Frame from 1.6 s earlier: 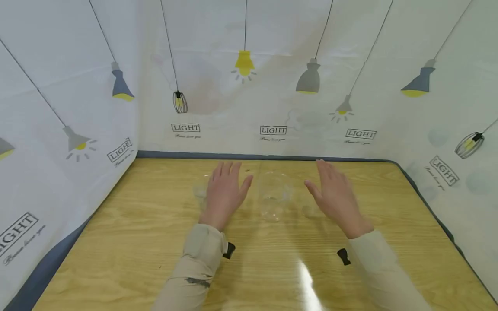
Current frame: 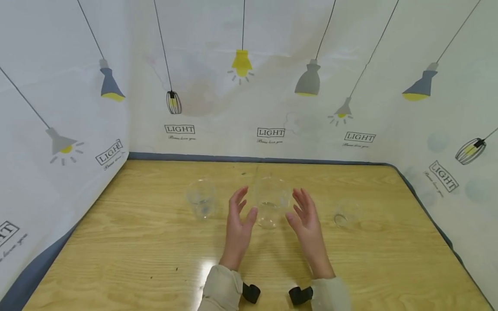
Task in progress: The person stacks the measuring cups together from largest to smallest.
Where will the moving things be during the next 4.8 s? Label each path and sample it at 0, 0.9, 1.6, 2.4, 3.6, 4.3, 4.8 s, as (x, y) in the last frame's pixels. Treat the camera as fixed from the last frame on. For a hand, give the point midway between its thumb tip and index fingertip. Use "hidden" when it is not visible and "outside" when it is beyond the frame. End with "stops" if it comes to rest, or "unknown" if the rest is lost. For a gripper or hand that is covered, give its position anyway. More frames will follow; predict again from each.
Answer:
largest clear plastic measuring cup: (270, 200) (271, 201) (270, 202) (271, 203) (270, 206) (269, 209) (269, 211)
left hand: (251, 196) (254, 200) (259, 201) (256, 199) (257, 201) (254, 201) (253, 201)
right hand: (293, 199) (285, 203) (284, 206) (282, 206) (279, 209) (277, 210) (276, 212)

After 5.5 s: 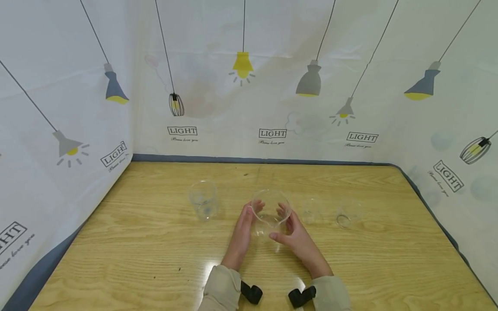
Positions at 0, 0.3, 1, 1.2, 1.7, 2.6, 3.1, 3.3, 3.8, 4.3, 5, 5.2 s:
left hand: (255, 202) (256, 203) (257, 205) (257, 205) (253, 203) (239, 202) (239, 198) (233, 195) (213, 192) (199, 189) stops

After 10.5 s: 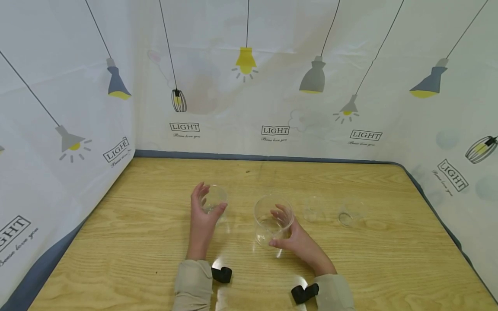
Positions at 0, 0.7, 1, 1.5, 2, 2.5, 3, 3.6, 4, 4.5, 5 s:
second-largest clear plastic measuring cup: (214, 203) (216, 204) (216, 203) (217, 202) (218, 202) (218, 202) (220, 201) (223, 198) (227, 196) (229, 195) (233, 195)
left hand: (216, 191) (216, 190) (217, 191) (220, 192) (221, 192) (222, 192) (225, 190) (227, 187) (231, 186) (232, 185) (238, 184)

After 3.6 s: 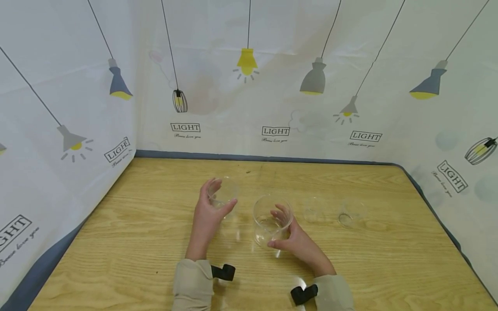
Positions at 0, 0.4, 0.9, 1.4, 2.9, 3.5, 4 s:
second-largest clear plastic measuring cup: (223, 198) (227, 196) (230, 195) (234, 195) (249, 193) (255, 194) (260, 195)
left hand: (228, 187) (232, 186) (233, 185) (239, 185) (252, 184) (258, 184) (263, 187)

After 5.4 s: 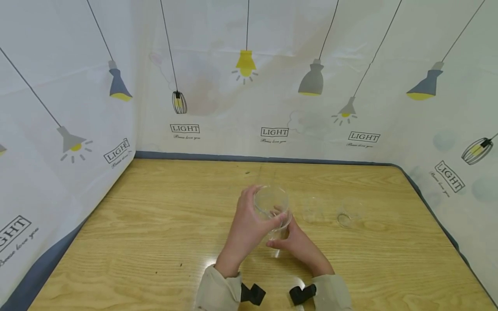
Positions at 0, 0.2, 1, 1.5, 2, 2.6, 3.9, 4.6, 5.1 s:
second-largest clear plastic measuring cup: (271, 207) (272, 208) (274, 212) (275, 213) stops
left hand: (274, 198) (275, 200) (277, 204) (276, 205) stops

